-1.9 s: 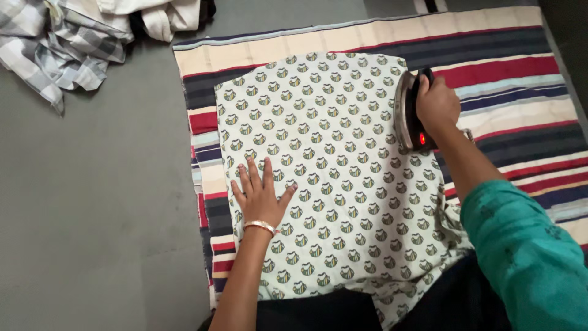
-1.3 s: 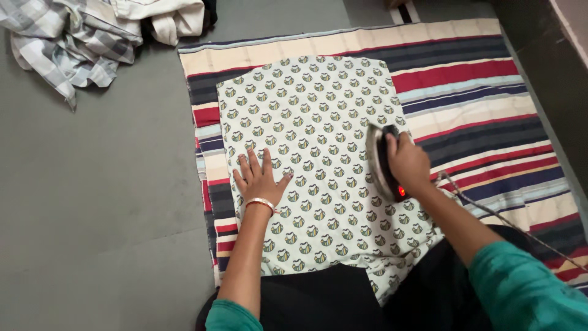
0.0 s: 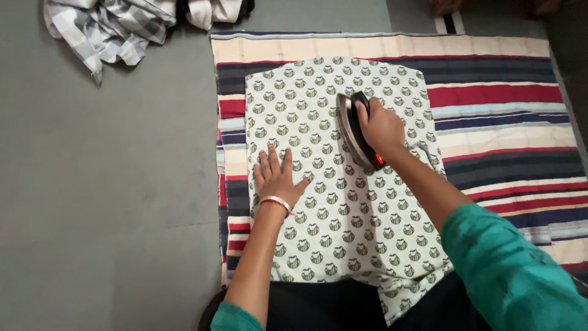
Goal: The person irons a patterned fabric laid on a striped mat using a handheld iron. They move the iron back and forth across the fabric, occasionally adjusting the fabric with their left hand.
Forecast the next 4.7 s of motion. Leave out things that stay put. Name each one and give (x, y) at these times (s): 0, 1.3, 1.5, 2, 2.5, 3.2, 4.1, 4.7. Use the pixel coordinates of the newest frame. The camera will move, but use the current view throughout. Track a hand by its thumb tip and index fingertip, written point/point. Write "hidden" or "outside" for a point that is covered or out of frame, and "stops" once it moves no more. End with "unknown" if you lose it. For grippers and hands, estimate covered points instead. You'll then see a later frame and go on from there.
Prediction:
black and steel clothes iron: (360, 131) (319, 119) (313, 115) (301, 158) (300, 220) (281, 129) (306, 91) (356, 111)
left hand: (309, 181)/(286, 148) (298, 165)/(280, 151) (290, 159)/(267, 141) (266, 139)/(253, 124) (250, 134)/(247, 127) (253, 134)/(250, 127) (305, 166)/(281, 142) (307, 175)/(283, 146)
right hand: (358, 103)/(371, 111) (311, 96)/(326, 97) (303, 89)/(319, 91) (292, 140)/(307, 138) (290, 221)/(302, 208) (271, 117)/(286, 110) (297, 60)/(313, 62) (355, 79)/(371, 83)

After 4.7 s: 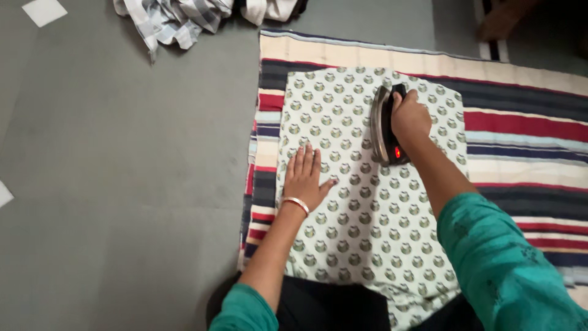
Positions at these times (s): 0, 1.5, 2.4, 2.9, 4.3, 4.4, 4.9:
black and steel clothes iron: (391, 125) (393, 235) (399, 211) (396, 160) (443, 119) (444, 128) (426, 184)
left hand: (335, 180)/(316, 149) (343, 225)/(322, 200) (361, 251)/(337, 222) (368, 191)/(355, 157) (357, 198)/(348, 156) stops
right hand: (396, 94)/(410, 100) (391, 229)/(397, 221) (397, 201)/(404, 196) (397, 147)/(406, 146) (452, 94)/(465, 98) (452, 103)/(466, 106) (429, 168)/(440, 168)

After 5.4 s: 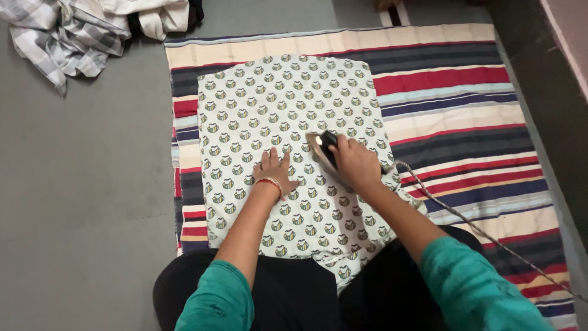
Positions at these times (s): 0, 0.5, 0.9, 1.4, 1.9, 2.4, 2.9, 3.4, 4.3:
black and steel clothes iron: (333, 159) (309, 104) (303, 117) (323, 173) (329, 184) (332, 118) (358, 101) (353, 157) (323, 177)
left hand: (300, 184)/(286, 151) (302, 186)/(285, 150) (301, 183)/(280, 150) (285, 168)/(281, 147) (282, 171)/(277, 147) (292, 174)/(287, 151) (292, 176)/(288, 148) (290, 176)/(285, 149) (286, 176)/(273, 146)
right hand: (331, 148)/(342, 144) (304, 86)/(317, 85) (298, 102)/(310, 100) (319, 163)/(330, 161) (327, 179)/(336, 167) (331, 104)/(344, 101) (358, 83)/(371, 81) (352, 145)/(364, 140) (318, 173)/(326, 161)

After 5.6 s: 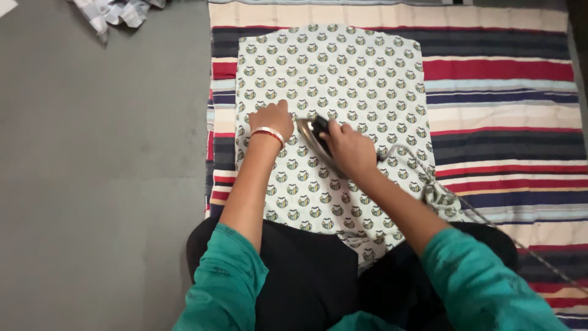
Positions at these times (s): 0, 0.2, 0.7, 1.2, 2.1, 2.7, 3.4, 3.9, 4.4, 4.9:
black and steel clothes iron: (324, 143) (322, 169) (303, 170) (276, 97) (286, 146) (289, 193) (282, 98) (272, 64) (304, 41) (371, 55)
left hand: (289, 116)/(282, 110) (289, 118)/(282, 113) (280, 110)/(274, 105) (247, 86)/(241, 80) (262, 79)/(260, 66) (266, 89)/(264, 80) (268, 83)/(248, 69) (288, 106)/(255, 89) (289, 120)/(257, 92) (292, 119)/(259, 90)
right hand: (323, 136)/(333, 125) (319, 163)/(329, 151) (295, 172)/(302, 157) (267, 98)/(276, 84) (268, 137)/(277, 125) (274, 207)/(273, 188) (273, 94)/(279, 84) (266, 54)/(277, 42) (298, 19)/(312, 11) (369, 28)/(385, 28)

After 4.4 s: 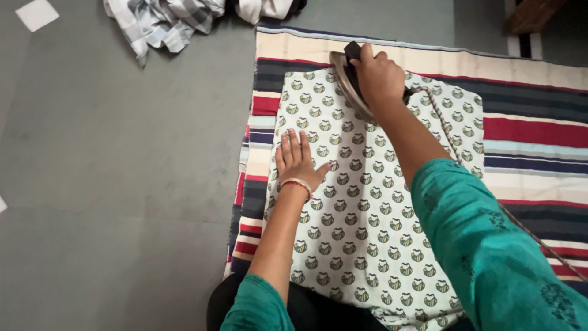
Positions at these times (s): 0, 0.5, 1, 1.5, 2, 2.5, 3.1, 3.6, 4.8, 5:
black and steel clothes iron: (356, 83) (430, 104) (407, 167) (404, 233) (415, 167) (447, 109) (463, 156) (423, 226) (381, 129) (376, 151)
left hand: (330, 164)/(299, 131) (333, 163)/(301, 130) (334, 164)/(303, 134) (346, 167)/(321, 138) (368, 188)/(357, 151) (363, 193)/(355, 151) (355, 189)/(350, 156) (346, 205)/(333, 173) (342, 204)/(318, 174) (340, 204)/(319, 175)
right hand: (353, 61)/(369, 54) (432, 77)/(450, 79) (407, 158)/(420, 150) (392, 236)/(402, 220) (412, 163)/(427, 150) (450, 89)/(468, 89) (471, 137)/(484, 141) (425, 216)/(437, 209) (378, 115)/(394, 109) (370, 142)/(388, 131)

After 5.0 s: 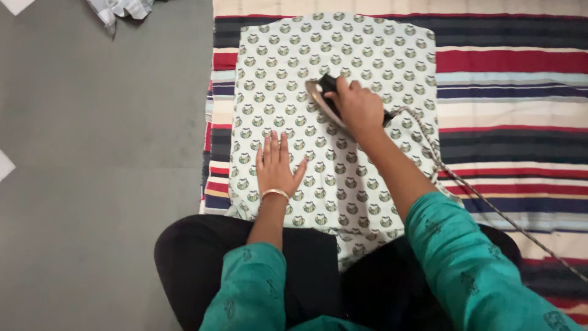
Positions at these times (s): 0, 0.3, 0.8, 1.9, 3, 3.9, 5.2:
black and steel clothes iron: (334, 104) (339, 142) (355, 198) (319, 164) (430, 146) (359, 154) (342, 181)
left hand: (304, 160)/(281, 133) (295, 157)/(281, 132) (305, 160)/(283, 135) (280, 154)/(273, 134) (292, 166)/(269, 141) (290, 165)/(267, 140) (276, 161)/(261, 140)
right hand: (327, 95)/(343, 82) (328, 138)/(347, 127) (339, 204)/(354, 188) (312, 139)/(326, 139) (436, 123)/(451, 126) (353, 148)/(367, 138) (339, 188)/(349, 174)

